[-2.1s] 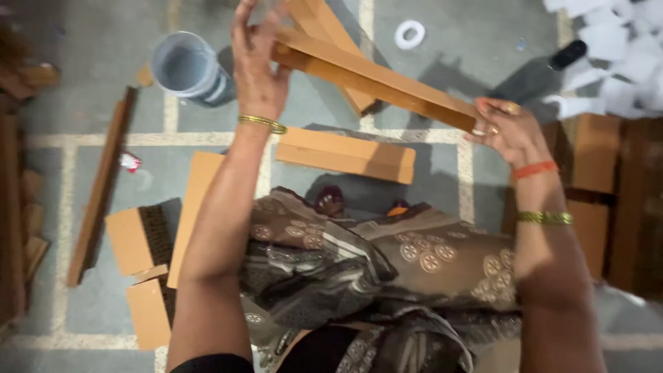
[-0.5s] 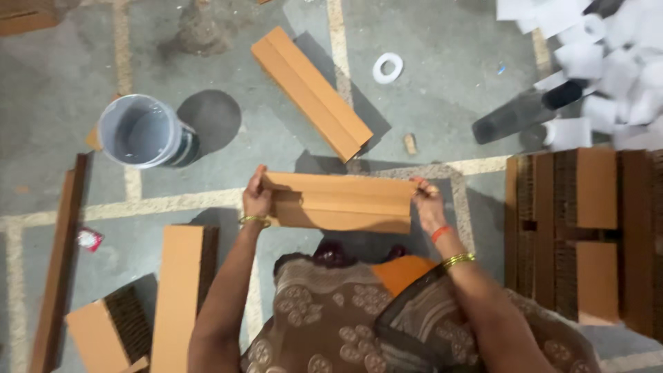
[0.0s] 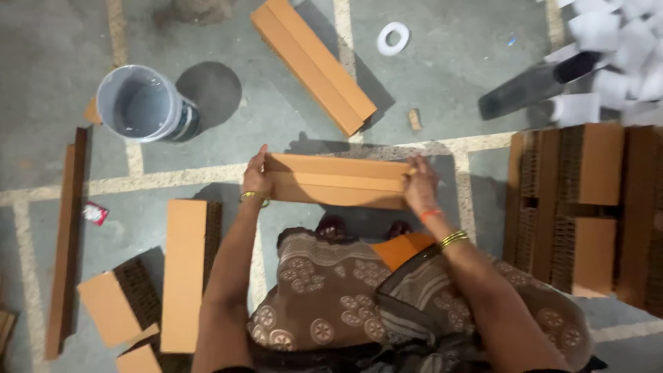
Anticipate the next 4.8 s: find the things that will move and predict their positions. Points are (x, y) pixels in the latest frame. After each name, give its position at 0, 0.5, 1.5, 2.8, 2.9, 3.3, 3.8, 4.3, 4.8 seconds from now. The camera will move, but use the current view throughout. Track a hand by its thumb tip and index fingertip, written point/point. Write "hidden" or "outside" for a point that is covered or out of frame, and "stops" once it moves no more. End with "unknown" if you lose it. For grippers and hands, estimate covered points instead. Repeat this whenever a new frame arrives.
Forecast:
left hand: (262, 173)/(262, 148) (281, 193)/(283, 148) (280, 186)/(282, 160) (327, 200)/(327, 168) (328, 202)/(329, 170) (306, 201)/(309, 166) (273, 199)/(273, 170) (309, 198)/(312, 169) (332, 197)/(330, 165)
right hand: (404, 176)/(406, 156) (391, 183)/(377, 165) (389, 189)/(386, 164) (333, 200)/(335, 170) (335, 195)/(338, 165) (366, 188)/(357, 168) (402, 189)/(394, 165) (357, 216)/(356, 177) (336, 202)/(339, 162)

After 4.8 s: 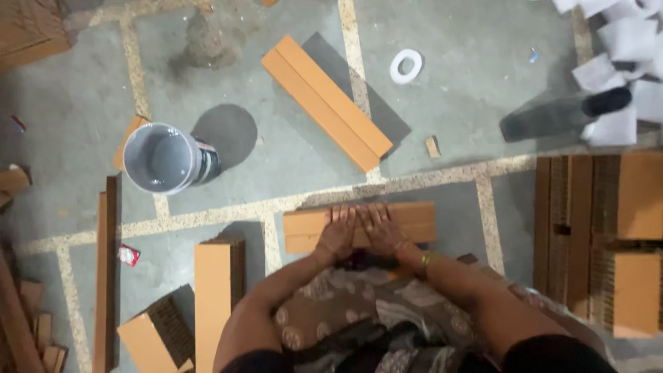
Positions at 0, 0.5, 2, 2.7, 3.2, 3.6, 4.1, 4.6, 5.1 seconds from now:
long brown cardboard angle strip: (358, 217) (356, 218) (359, 216) (357, 219) (364, 221) (361, 237) (362, 235) (357, 236) (365, 236)
honeycomb cardboard block: (359, 233) (356, 235) (359, 233) (358, 237) (362, 199) (359, 216) (360, 212) (356, 214) (362, 216)
left hand: (355, 238)/(351, 206) (310, 248)/(305, 206) (291, 212)/(285, 207) (277, 228)/(279, 224) (264, 208)/(283, 207) (273, 215)/(284, 217) (316, 215)/(311, 203) (321, 216)/(317, 201) (349, 220)/(346, 205)
right hand: (359, 245)/(360, 206) (403, 223)/(394, 205) (419, 203)/(430, 192) (430, 206)/(430, 202) (457, 197)/(441, 203) (437, 206)/(435, 211) (394, 204)/(401, 188) (388, 208)/(393, 194) (351, 219)/(353, 202)

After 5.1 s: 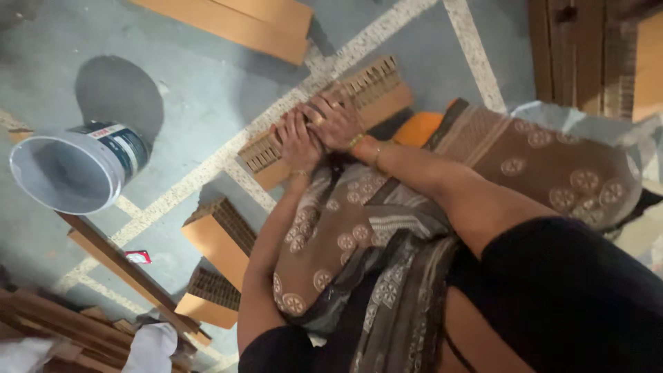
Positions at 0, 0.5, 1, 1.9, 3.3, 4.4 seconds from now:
left hand: (310, 125)/(298, 110) (245, 152)/(231, 141) (251, 151)/(242, 139) (318, 119)/(302, 101) (330, 107)/(311, 92) (236, 143)/(221, 137)
right hand: (310, 126)/(302, 105) (371, 82)/(370, 54) (371, 79)/(372, 50) (316, 116)/(309, 89) (332, 104)/(323, 86) (381, 60)/(381, 36)

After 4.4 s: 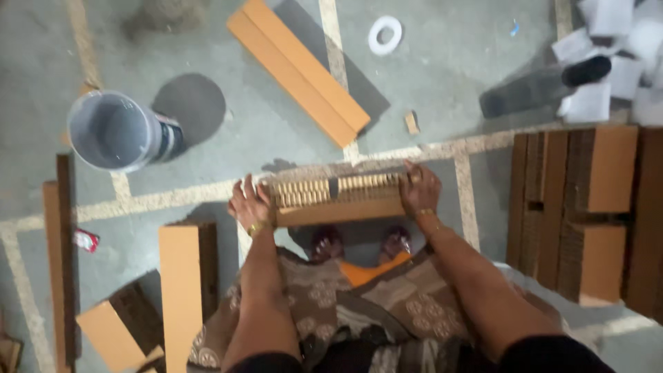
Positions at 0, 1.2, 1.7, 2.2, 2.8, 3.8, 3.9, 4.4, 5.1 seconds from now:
left hand: (259, 185)/(249, 175) (332, 187)/(323, 175) (261, 184)/(255, 177) (316, 189)/(308, 176) (323, 189)/(318, 171) (329, 186)/(322, 172) (330, 188)/(325, 175) (323, 189)/(317, 174) (261, 187)/(253, 180)
right hand: (401, 178)/(406, 163) (338, 191)/(340, 170) (388, 178)/(395, 160) (341, 192)/(343, 175) (329, 193)/(333, 175) (337, 190)/(334, 174) (336, 191)/(331, 176) (346, 188)/(347, 175) (399, 182)/(402, 165)

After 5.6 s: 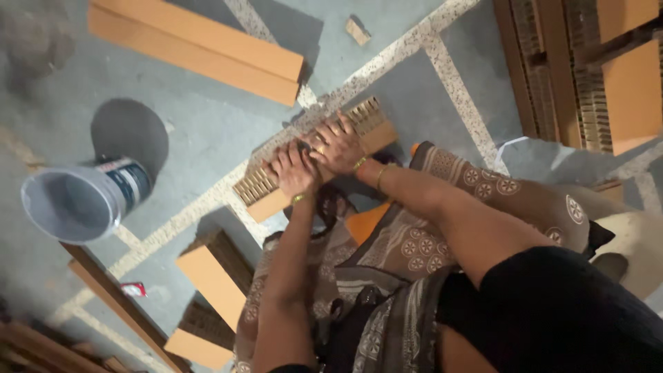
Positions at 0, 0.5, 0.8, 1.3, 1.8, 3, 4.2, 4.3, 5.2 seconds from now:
long brown cardboard angle strip: (323, 174) (319, 167) (319, 171) (315, 162) (315, 148) (304, 133) (320, 155) (317, 158) (324, 167)
honeycomb cardboard block: (310, 152) (304, 146) (305, 151) (302, 142) (322, 166) (316, 155) (304, 135) (304, 139) (312, 147)
left hand: (305, 152)/(293, 140) (276, 161)/(262, 151) (224, 189)/(213, 186) (226, 185)/(233, 187) (213, 184)/(237, 202) (210, 182)/(226, 180) (225, 179)/(224, 178) (228, 175)/(217, 173) (270, 160)/(255, 147)
right hand: (311, 155)/(303, 136) (328, 127)/(321, 108) (363, 101)/(361, 80) (383, 89)/(392, 81) (378, 84)/(387, 91) (384, 80)/(386, 84) (381, 90)/(388, 79) (366, 86)/(369, 64) (332, 120)/(326, 103)

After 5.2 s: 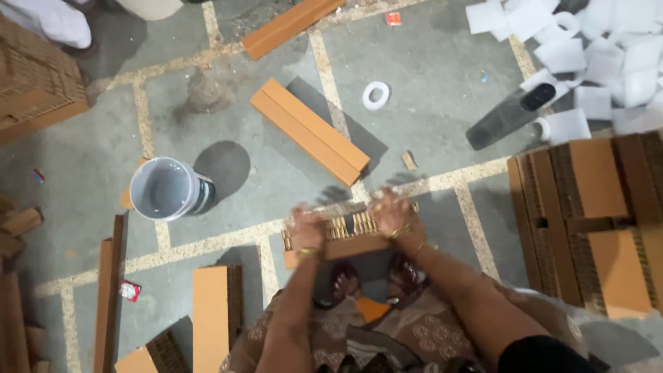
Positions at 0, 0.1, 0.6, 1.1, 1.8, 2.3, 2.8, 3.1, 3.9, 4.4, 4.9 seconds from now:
left hand: (315, 221)/(308, 208) (343, 221)/(337, 205) (344, 221)/(338, 209) (281, 225)/(275, 219) (347, 221)/(340, 211) (341, 216)/(334, 206) (284, 226)/(280, 223) (286, 224)/(280, 219) (351, 224)/(345, 208) (282, 226)/(272, 221) (300, 220)/(290, 212)
right hand: (373, 212)/(373, 199) (349, 219)/(347, 203) (349, 224)/(351, 207) (401, 205)/(402, 190) (350, 222)/(346, 209) (354, 219)/(355, 204) (395, 207)/(398, 192) (398, 207)/(400, 190) (352, 219)/(349, 205) (404, 208)/(408, 192) (395, 209)/(398, 191)

